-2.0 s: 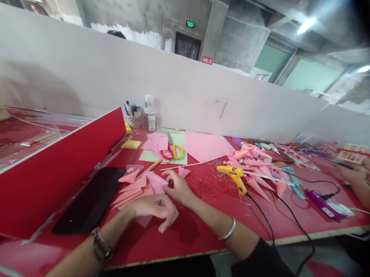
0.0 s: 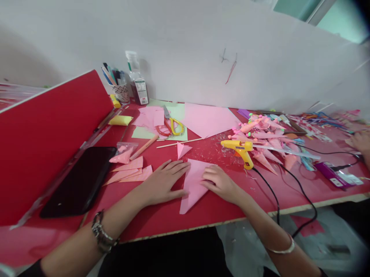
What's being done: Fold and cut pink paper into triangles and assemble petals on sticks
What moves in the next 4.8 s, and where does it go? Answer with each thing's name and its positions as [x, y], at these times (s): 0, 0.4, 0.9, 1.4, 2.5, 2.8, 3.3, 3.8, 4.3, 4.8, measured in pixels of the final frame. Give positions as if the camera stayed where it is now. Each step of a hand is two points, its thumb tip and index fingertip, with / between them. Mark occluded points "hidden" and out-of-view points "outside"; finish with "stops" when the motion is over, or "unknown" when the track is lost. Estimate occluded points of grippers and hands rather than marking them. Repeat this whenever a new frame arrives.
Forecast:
left hand: [188, 193]/[192, 167] [189, 194]/[192, 168] [189, 197]/[191, 166] [191, 199]/[193, 167] [187, 207]/[197, 189] [185, 208]/[196, 189] unknown
right hand: [200, 183]/[203, 187] [195, 176]/[200, 179] [196, 173]/[199, 178] [196, 172]/[199, 177] [197, 171]/[199, 177] [197, 171]/[199, 176] [198, 234]/[186, 209] [211, 204]/[203, 191] [226, 180]/[219, 174] [207, 178]/[202, 161]

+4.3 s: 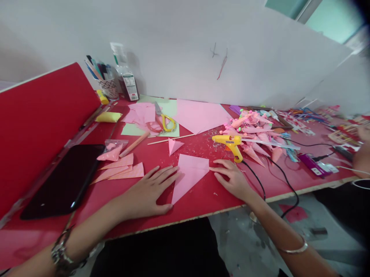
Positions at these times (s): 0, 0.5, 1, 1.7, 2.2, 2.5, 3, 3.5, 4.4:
pink paper sheet: [190, 174] [187, 174] [189, 171] [176, 201] [181, 197] [181, 192] [180, 187] stops
left hand: [170, 206]/[181, 175] [171, 212]/[177, 169] [173, 194]/[184, 174] [163, 179]/[175, 178] [159, 205]/[176, 198] [162, 210]/[171, 206] [165, 199]/[157, 205] [157, 200]/[154, 204] [125, 219]/[160, 207]
right hand: [217, 174]/[210, 169] [198, 173]/[193, 157] [198, 183]/[193, 167] [201, 208]/[192, 185] [198, 201]/[189, 197] [191, 203]/[186, 199] [183, 193]/[189, 193] [189, 189]/[196, 194] [192, 188]/[193, 185]

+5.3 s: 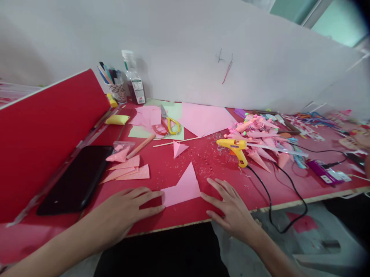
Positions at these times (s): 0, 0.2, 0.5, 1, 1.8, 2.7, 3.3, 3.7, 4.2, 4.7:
pink paper sheet: [184, 189] [185, 190] [185, 194] [198, 201] [202, 194] [198, 194] [200, 196] [196, 209] [196, 209] [190, 189]
narrow pink paper strip: hidden hidden hidden hidden hidden [204, 183] [220, 197] [216, 180] [165, 123] [154, 121]
left hand: [133, 212]/[164, 211] [130, 215]/[163, 213] [135, 217]/[164, 210] [180, 196]/[189, 183] [192, 184]/[193, 170] [191, 179]/[195, 167] [192, 178]/[196, 166] [200, 173]/[203, 173] [159, 130]/[160, 136] [149, 125]/[146, 116]
right hand: [209, 210]/[201, 195] [210, 201]/[202, 190] [191, 199]/[185, 178] [201, 175]/[191, 179] [205, 174]/[202, 172] [208, 185]/[204, 182] [228, 199]/[222, 201] [223, 180]/[216, 182] [207, 192]/[207, 176] [195, 191]/[198, 172]

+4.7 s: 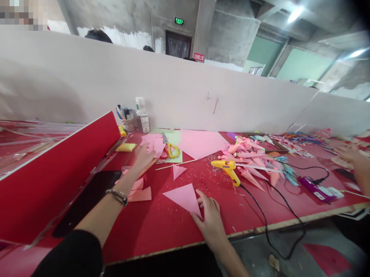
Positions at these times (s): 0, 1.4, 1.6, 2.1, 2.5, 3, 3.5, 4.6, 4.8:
pink paper sheet: [185, 198] [183, 227] [184, 217] [184, 208] stops
left hand: [154, 151]/[152, 143] [168, 241]/[180, 229] [170, 238]/[179, 228] [173, 221]/[173, 222] [169, 214]/[163, 224] [168, 213]/[163, 223] [162, 214]/[157, 223] [183, 261]/[189, 217] [167, 263]/[177, 219]
right hand: [194, 211]/[196, 192] [201, 235]/[191, 231] [199, 231]/[192, 228] [197, 213]/[196, 219] [195, 207]/[199, 214] [193, 204]/[198, 212] [194, 203]/[198, 211] stops

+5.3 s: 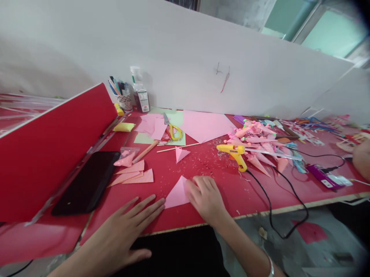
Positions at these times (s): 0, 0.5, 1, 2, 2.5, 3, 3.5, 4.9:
pink paper sheet: [180, 194] [183, 193] [185, 193] [183, 165] [172, 168] [165, 155] [166, 154] [170, 162]
left hand: [150, 254]/[165, 209] [150, 252]/[165, 209] [149, 251]/[164, 209] [174, 172]/[182, 169] [165, 161]/[168, 155] unknown
right hand: [188, 194]/[186, 186] [193, 221]/[187, 202] [216, 210]/[208, 196] [198, 169]/[192, 169] [182, 156]/[184, 161] [178, 160]/[177, 160] [179, 156]/[180, 155] [168, 171]/[166, 168]

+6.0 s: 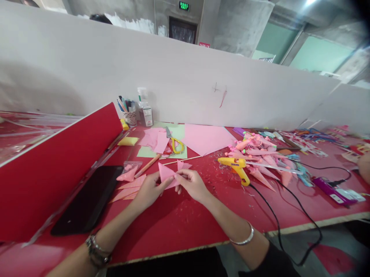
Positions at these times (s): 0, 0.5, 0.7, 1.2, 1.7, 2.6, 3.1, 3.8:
pink paper sheet: [169, 176] [173, 172] [178, 180] [178, 179] [174, 178] [170, 174] [169, 175] [175, 179]
left hand: [174, 179]/[169, 186] [173, 178]/[166, 188] [176, 187]/[170, 197] [173, 179]/[163, 189] [174, 182]/[170, 194] [168, 173]/[162, 187] [167, 174]/[160, 186] [175, 181]/[168, 192]
right hand: [174, 176]/[173, 179] [177, 173]/[177, 180] [175, 185]/[174, 190] [176, 177]/[175, 184] [175, 179]/[176, 188] [179, 182]/[171, 175] [175, 186]/[171, 177] [177, 178]/[180, 178]

